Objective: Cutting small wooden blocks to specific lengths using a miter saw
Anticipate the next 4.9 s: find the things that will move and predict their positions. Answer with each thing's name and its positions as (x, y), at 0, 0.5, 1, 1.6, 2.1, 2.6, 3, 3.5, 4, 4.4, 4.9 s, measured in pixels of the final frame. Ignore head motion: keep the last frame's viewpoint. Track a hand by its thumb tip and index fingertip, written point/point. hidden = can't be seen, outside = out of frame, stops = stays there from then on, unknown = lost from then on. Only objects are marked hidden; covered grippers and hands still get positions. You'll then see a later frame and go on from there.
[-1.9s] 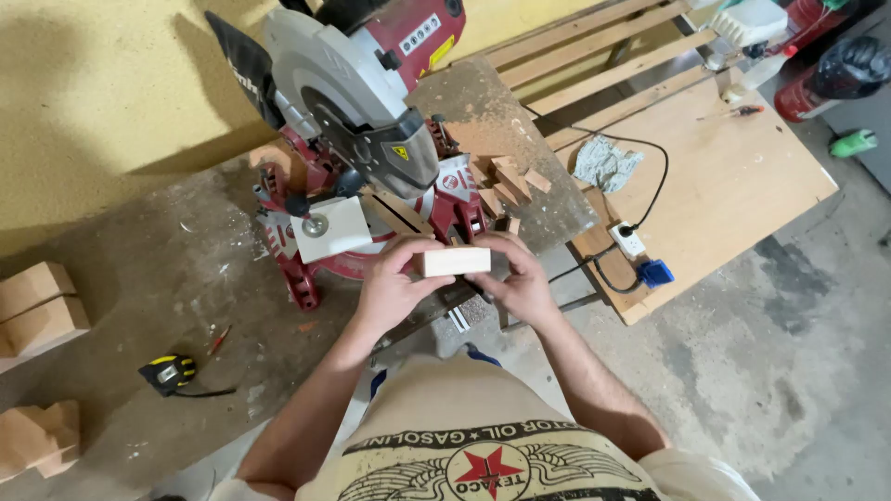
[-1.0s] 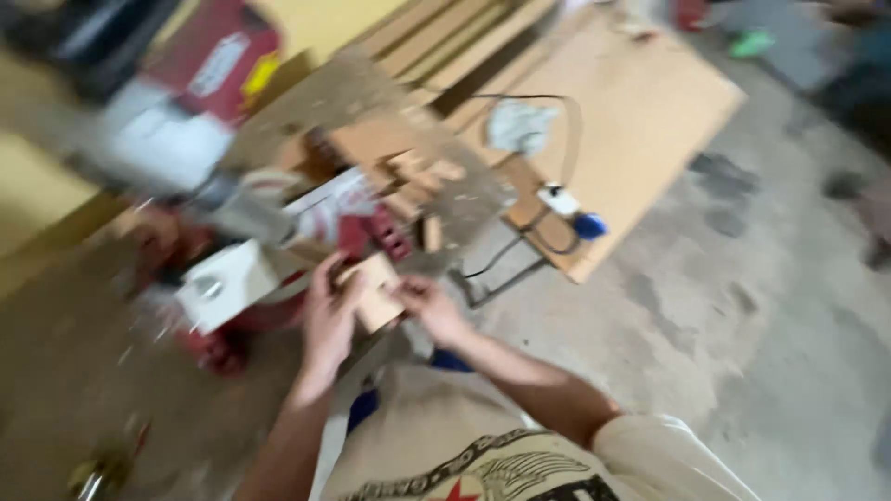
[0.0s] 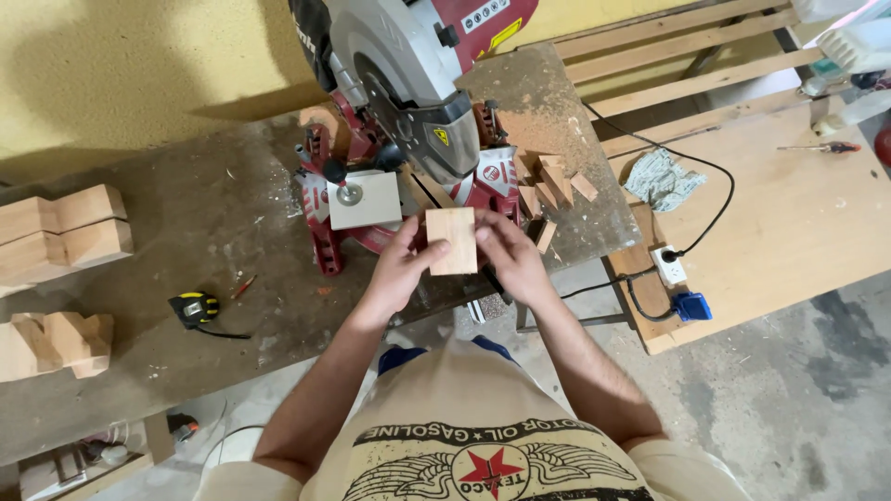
small wooden block: (451, 241) (439, 234) (433, 230) (437, 230) (437, 232) (440, 245) (480, 241) (404, 264) (381, 280) stops
left hand: (448, 245)/(427, 210) (416, 212)/(419, 222) (410, 203)/(418, 220) (407, 208)/(420, 219) (408, 215)/(420, 221) (418, 226)/(415, 218) (456, 223)/(441, 217) (399, 247)/(390, 234) (370, 266)/(367, 254) (369, 264)/(367, 253) (375, 256)/(372, 247)
right hand: (472, 231)/(468, 213) (470, 237)/(462, 225) (461, 240)/(457, 227) (464, 240)/(460, 228) (465, 243)/(459, 229) (458, 257)/(461, 243) (492, 257)/(494, 244) (453, 245)/(449, 237) (430, 228)/(430, 226) (424, 191)/(443, 202) (445, 212)/(444, 206)

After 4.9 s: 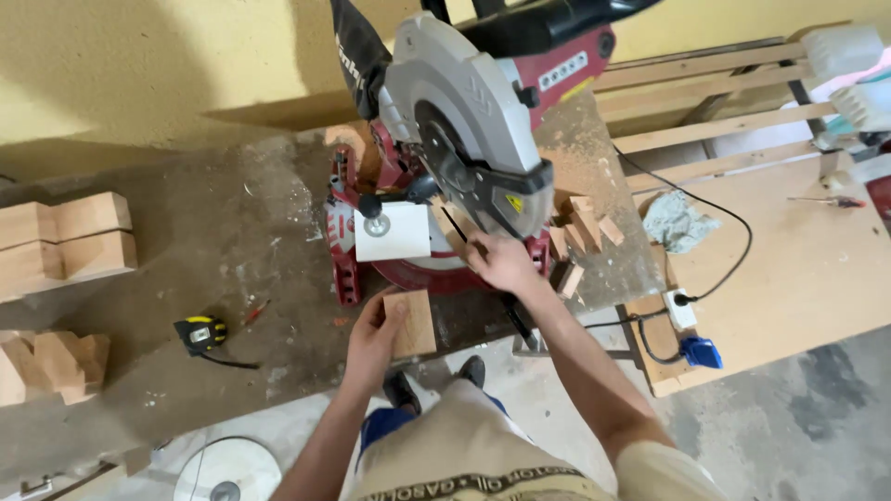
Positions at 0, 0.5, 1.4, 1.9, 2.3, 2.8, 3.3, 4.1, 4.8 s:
small wooden block: (409, 323) (418, 321) (463, 232) (482, 244) (475, 248) (448, 227) (445, 225) (446, 230) (459, 257)
left hand: (407, 304)/(400, 289) (415, 304)/(405, 290) (421, 267)/(423, 259) (451, 289)/(434, 246) (450, 332)/(444, 325) (415, 265)/(410, 248) (416, 271)/(411, 250) (436, 250)/(431, 238) (443, 270)/(431, 243)
right hand: (470, 250)/(469, 243) (443, 252)/(451, 245) (476, 238)/(485, 228) (497, 251)/(500, 240) (488, 254)/(496, 241) (459, 251)/(466, 227) (457, 251)/(466, 225) (461, 244)/(464, 230) (507, 237)/(503, 235)

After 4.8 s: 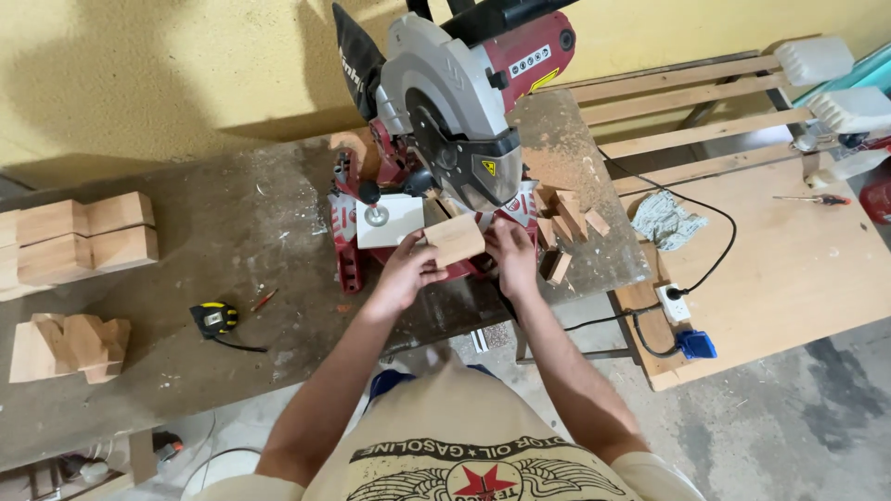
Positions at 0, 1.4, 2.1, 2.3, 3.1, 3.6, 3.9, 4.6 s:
small wooden block: (454, 239) (439, 214) stops
left hand: (439, 251)/(428, 230) (409, 262)/(405, 251) (437, 239)/(431, 218) (439, 236)/(432, 216) (431, 248)/(423, 217) (434, 238)/(429, 221) (439, 239)/(436, 230) (445, 241)/(442, 229)
right hand: (497, 217)/(495, 219) (459, 236)/(457, 213) (457, 236)/(458, 217) (454, 235)/(456, 217) (455, 242)/(456, 218) (458, 238)/(459, 216) (458, 239)/(459, 220) (461, 229)/(458, 221)

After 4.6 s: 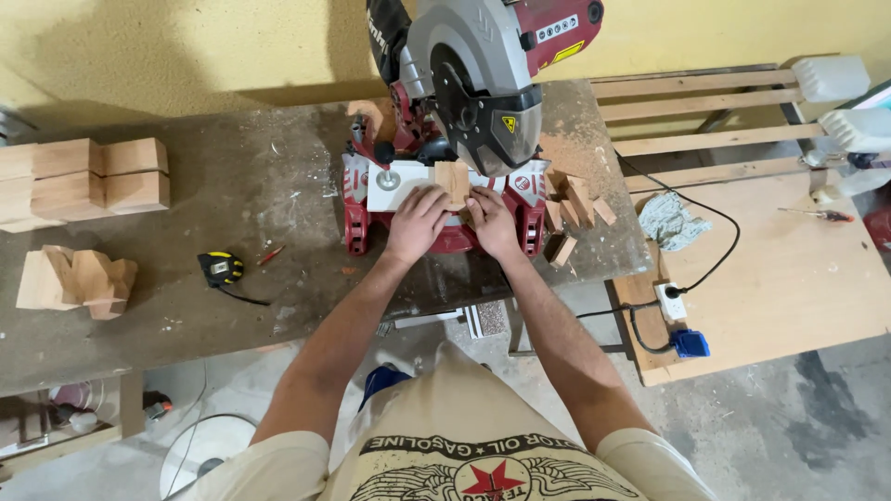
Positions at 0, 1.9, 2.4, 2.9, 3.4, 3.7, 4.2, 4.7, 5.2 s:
miter saw head with black handle: (476, 81) (485, 102) (498, 146) (496, 146) (496, 133) (496, 133) (499, 150) stops
right hand: (469, 199)/(468, 192) (566, 72)/(543, 59) (574, 176)/(580, 140) (566, 180)/(570, 140) (575, 153)/(575, 128) (576, 142)/(593, 119) (579, 182)/(586, 152) (569, 184)/(578, 158) (572, 197)/(580, 174)

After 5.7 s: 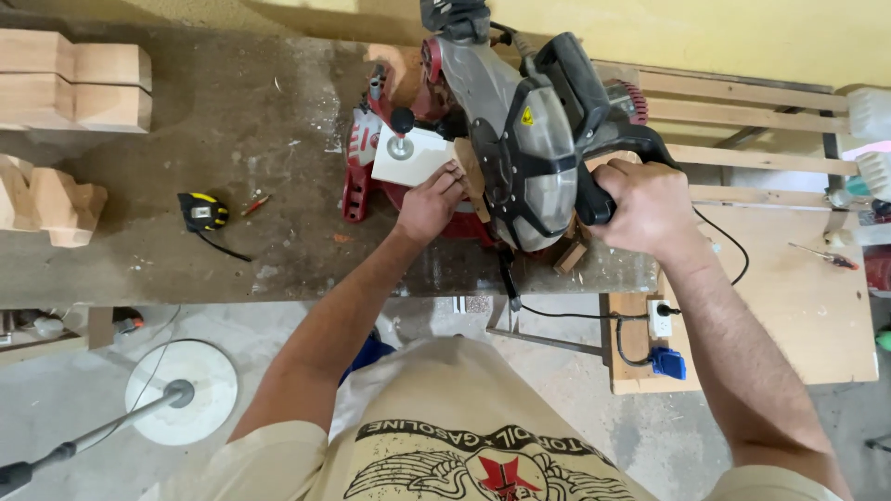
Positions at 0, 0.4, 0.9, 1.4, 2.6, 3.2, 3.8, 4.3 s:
small wooden block: (468, 166) (467, 167) (465, 165) (467, 168) (452, 262) (416, 292) (404, 297) (401, 287)
miter saw head with black handle: (521, 149) (519, 152) (511, 156) (524, 138) (509, 62) stops
left hand: (465, 187)/(463, 179) (464, 187)/(463, 181) (464, 186)/(463, 180) (460, 187)/(461, 184) (434, 267)/(431, 261) (372, 292)/(404, 288) (390, 296)/(385, 256) (379, 275)/(382, 257)
right hand: (587, 222)/(600, 194) (586, 224)/(598, 200) (572, 238)/(584, 209) (602, 190)/(606, 165) (491, 221)/(498, 213) (597, 269)/(600, 280) (414, 302)/(427, 282) (415, 281)/(424, 268)

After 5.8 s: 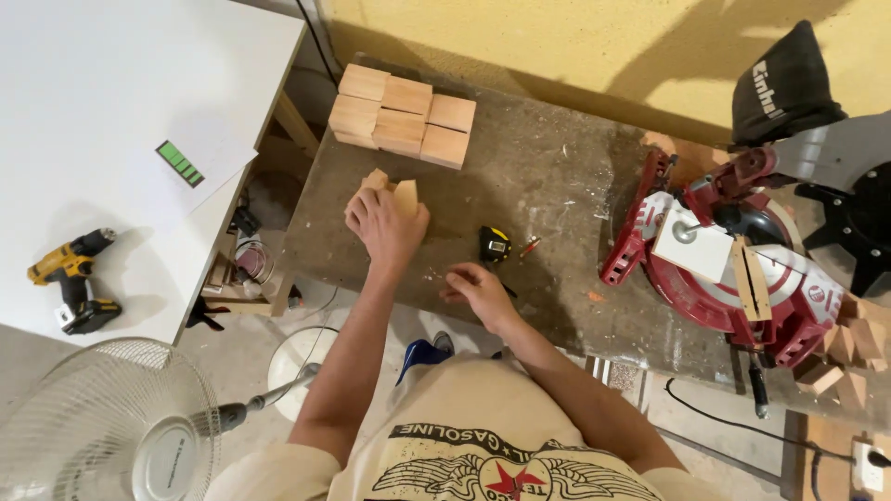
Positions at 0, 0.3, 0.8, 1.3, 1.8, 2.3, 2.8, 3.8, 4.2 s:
small wooden block: (444, 146) (444, 146) (446, 149) (617, 252) (778, 351) (830, 370) (819, 342) (810, 328) (781, 317)
left hand: (419, 211)/(388, 190) (433, 201)/(396, 173) (441, 156)/(454, 134) (607, 236)/(616, 235) (769, 348)/(771, 322) (854, 346)/(848, 366) (833, 319)/(801, 315) (812, 326)/(808, 291) (770, 299)/(756, 283)
right hand: (447, 275)/(447, 268) (464, 277)/(463, 270) (516, 297)/(513, 288) (625, 297)/(640, 274) (795, 374)/(815, 345) (841, 371)/(853, 351) (828, 359)/(863, 332) (821, 333)/(822, 309) (797, 337)/(808, 313)

